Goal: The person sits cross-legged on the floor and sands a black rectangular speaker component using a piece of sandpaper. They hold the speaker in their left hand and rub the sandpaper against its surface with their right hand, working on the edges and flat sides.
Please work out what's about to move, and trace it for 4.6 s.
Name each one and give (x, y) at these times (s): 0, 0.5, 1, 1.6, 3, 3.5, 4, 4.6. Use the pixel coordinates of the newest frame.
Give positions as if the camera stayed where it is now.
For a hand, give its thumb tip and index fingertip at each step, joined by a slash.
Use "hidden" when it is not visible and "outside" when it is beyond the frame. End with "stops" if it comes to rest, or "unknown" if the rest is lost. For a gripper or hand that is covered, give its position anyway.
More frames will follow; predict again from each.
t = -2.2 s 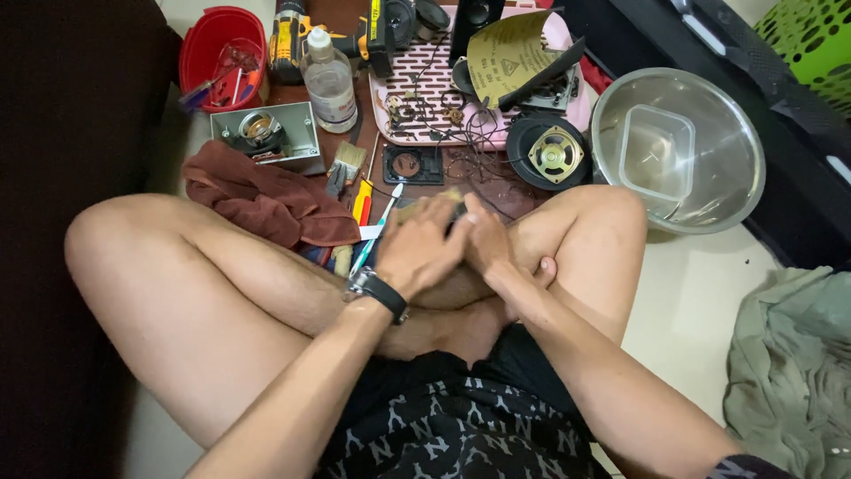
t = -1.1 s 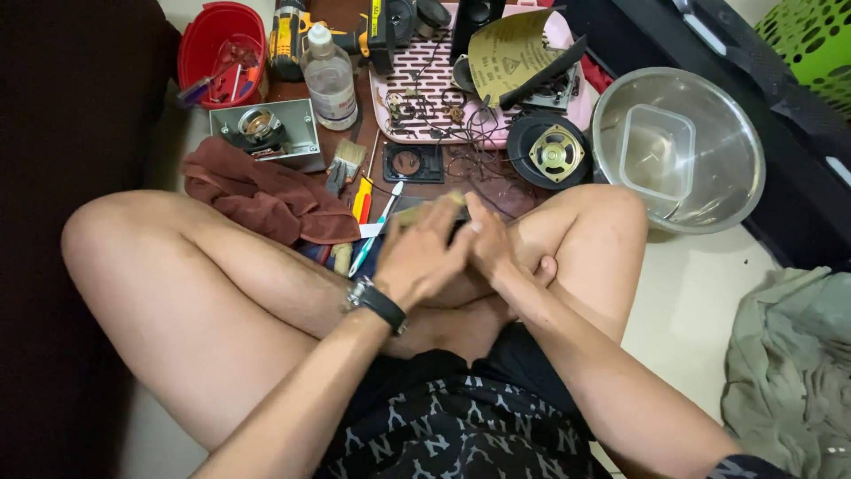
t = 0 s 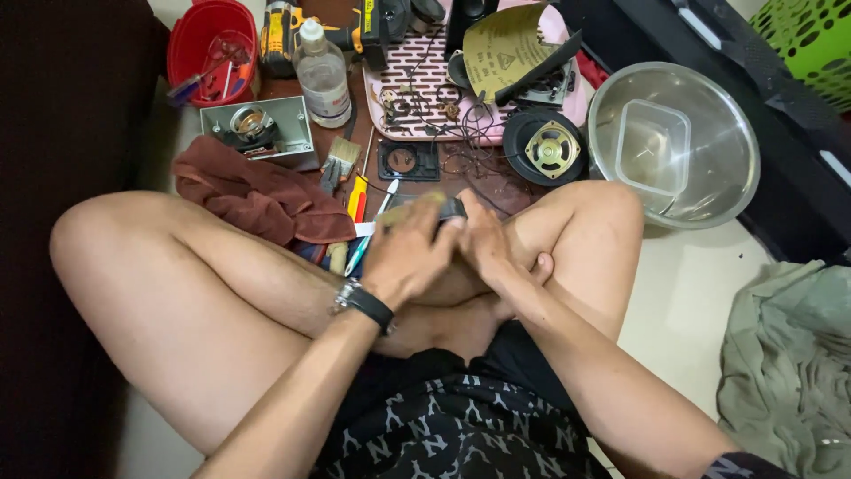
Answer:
black rectangular speaker housing: (449, 213) (433, 212) (424, 205) (442, 210) (438, 216) (433, 213) (439, 210) (437, 207)
small yellowish sandpaper piece: (410, 209) (381, 211) (426, 206) (406, 220) hidden (387, 216) (416, 210) (426, 210)
left hand: (458, 218)/(436, 199) (428, 213)/(399, 205) (479, 222)/(443, 204) (447, 205)/(420, 211) (460, 224)/(432, 214) (422, 219)/(392, 214) (459, 217)/(430, 217) (478, 216)/(453, 200)
right hand: (459, 226)/(455, 207) (460, 225)/(452, 206) (457, 213)/(460, 177) (466, 224)/(462, 201) (456, 234)/(460, 212) (463, 229)/(463, 207) (464, 231)/(465, 207) (465, 224)/(455, 208)

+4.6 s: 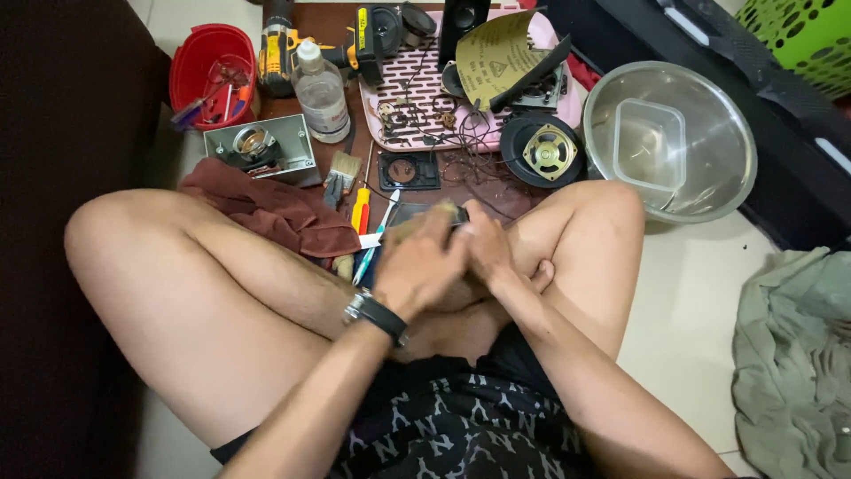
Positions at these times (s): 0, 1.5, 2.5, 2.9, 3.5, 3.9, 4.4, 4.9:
black rectangular speaker housing: (436, 216) (448, 225) (459, 215) (459, 213) (459, 212) (464, 212) (458, 212) (455, 212)
small yellowish sandpaper piece: (423, 220) (423, 200) (444, 185) (446, 188) (444, 186) (449, 194) (446, 197) (431, 195)
left hand: (473, 223)/(449, 209) (432, 213)/(435, 195) (453, 204)/(444, 185) (456, 227)/(452, 185) (455, 226)/(446, 190) (464, 237)/(457, 195) (457, 237)/(448, 202) (452, 219)/(436, 188)
right hand: (464, 231)/(453, 216) (468, 234)/(462, 204) (477, 224)/(457, 191) (471, 223)/(448, 194) stops

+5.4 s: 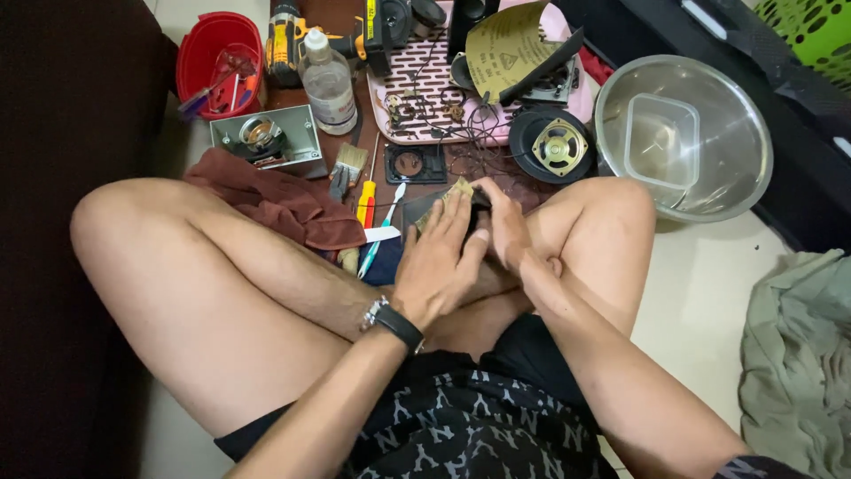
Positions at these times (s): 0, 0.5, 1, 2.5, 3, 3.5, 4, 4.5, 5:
small yellowish sandpaper piece: (456, 194) (439, 202) (443, 204) (437, 210) (449, 202) (441, 205) (437, 197) hidden hidden
left hand: (483, 234)/(466, 198) (457, 237)/(442, 203) (449, 245)/(451, 204) (438, 252)/(447, 212) (446, 243)/(460, 202) (445, 241)/(450, 213) (445, 226)/(446, 201) (430, 230)/(431, 208) (431, 227)/(438, 210)
right hand: (480, 214)/(461, 184) (477, 220)/(457, 190) (473, 219)/(454, 192) (481, 217)/(460, 191) (477, 219)/(461, 193) (477, 220)/(458, 192) (477, 222)/(457, 191) (452, 179)/(468, 156) (448, 231)/(450, 221)

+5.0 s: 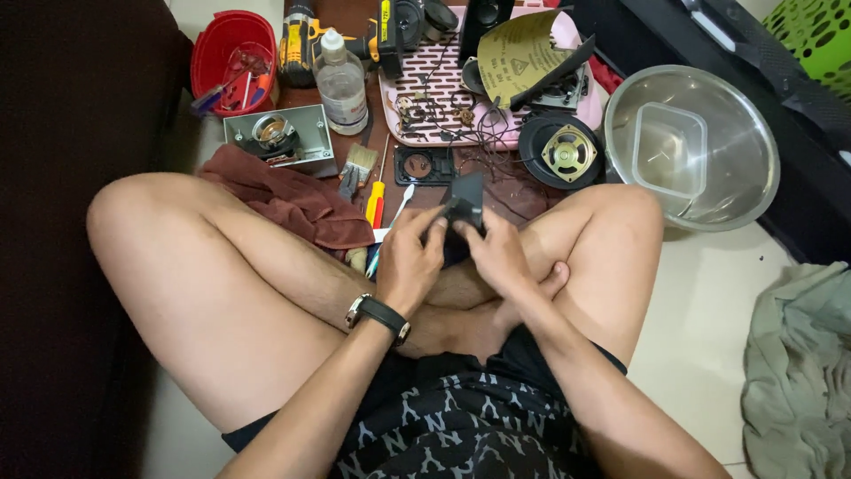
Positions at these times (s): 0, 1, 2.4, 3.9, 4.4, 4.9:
black rectangular speaker housing: (463, 206) (462, 228) (436, 205) (447, 216) (447, 209) (444, 210)
small yellowish sandpaper piece: hidden (457, 204) (451, 204) (434, 215) (433, 219) (428, 211)
left hand: (441, 225)/(449, 209) (470, 246)/(458, 195) (498, 249)/(451, 208) (439, 219)/(433, 206) (441, 207)/(423, 216) (431, 198)/(415, 209)
right hand: (457, 230)/(459, 220) (457, 242)/(479, 210) (453, 226)/(447, 229) (446, 248)/(468, 219) stops

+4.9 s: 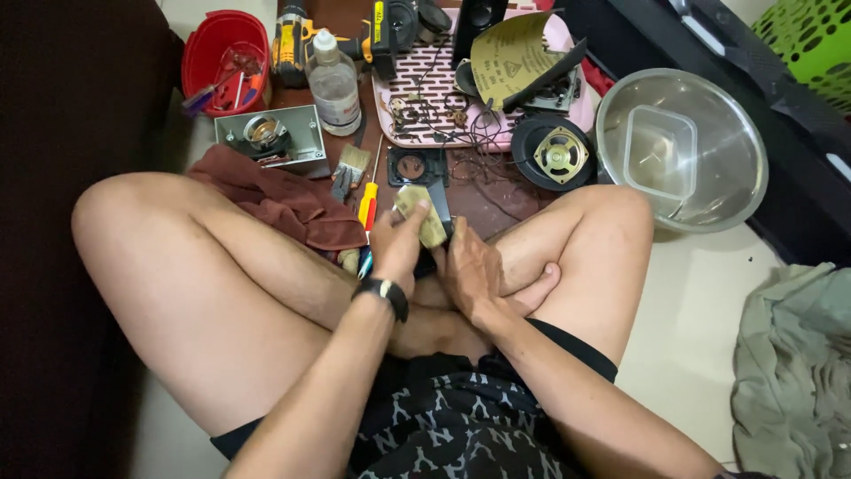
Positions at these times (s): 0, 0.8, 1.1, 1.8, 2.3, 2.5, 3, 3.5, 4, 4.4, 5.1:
black rectangular speaker housing: (437, 213) (438, 212) (440, 213) (439, 216) (459, 215) stops
small yellowish sandpaper piece: (422, 214) (420, 205) (426, 218) (418, 227) (422, 239) (427, 237) (431, 220) (435, 213) (437, 204) (432, 217) (434, 213)
left hand: (424, 202)/(409, 213) (422, 193)/(412, 208) (428, 204)/(415, 220) (421, 217)/(410, 230) (430, 229)/(421, 229) (436, 226)/(424, 231) (439, 205)/(422, 213) stops
right hand: (435, 250)/(461, 218) (431, 246)/(460, 217) (439, 245)/(462, 216) (430, 251)/(461, 222) (448, 242)/(474, 205) (440, 232)/(466, 205) stops

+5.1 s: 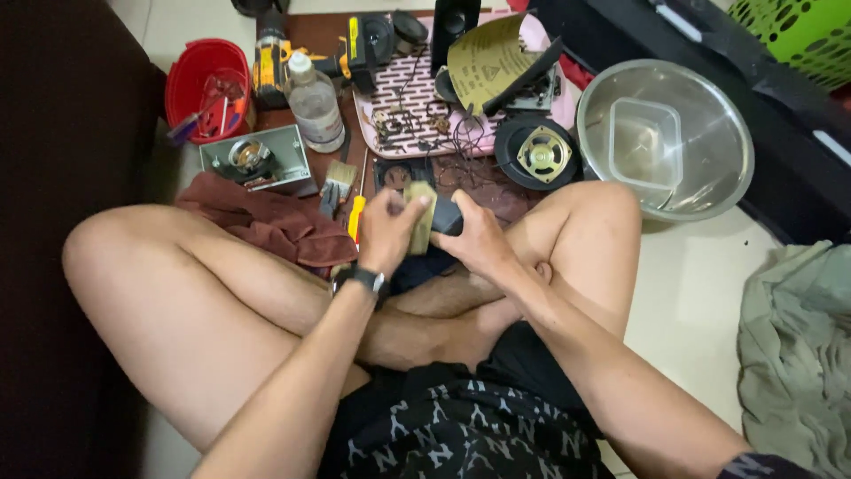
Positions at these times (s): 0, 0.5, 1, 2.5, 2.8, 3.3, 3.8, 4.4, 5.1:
small yellowish sandpaper piece: (420, 217) (428, 232) (424, 212) (441, 212) (435, 210) (442, 220) (436, 213) (437, 205) (434, 220)
left hand: (426, 202)/(407, 215) (437, 220)/(415, 232) (432, 199)/(414, 210) (445, 204)/(430, 210) (439, 196)/(426, 205) (445, 206)/(429, 215) (439, 198)/(426, 208) (438, 191)/(426, 200) (448, 217)/(427, 212)

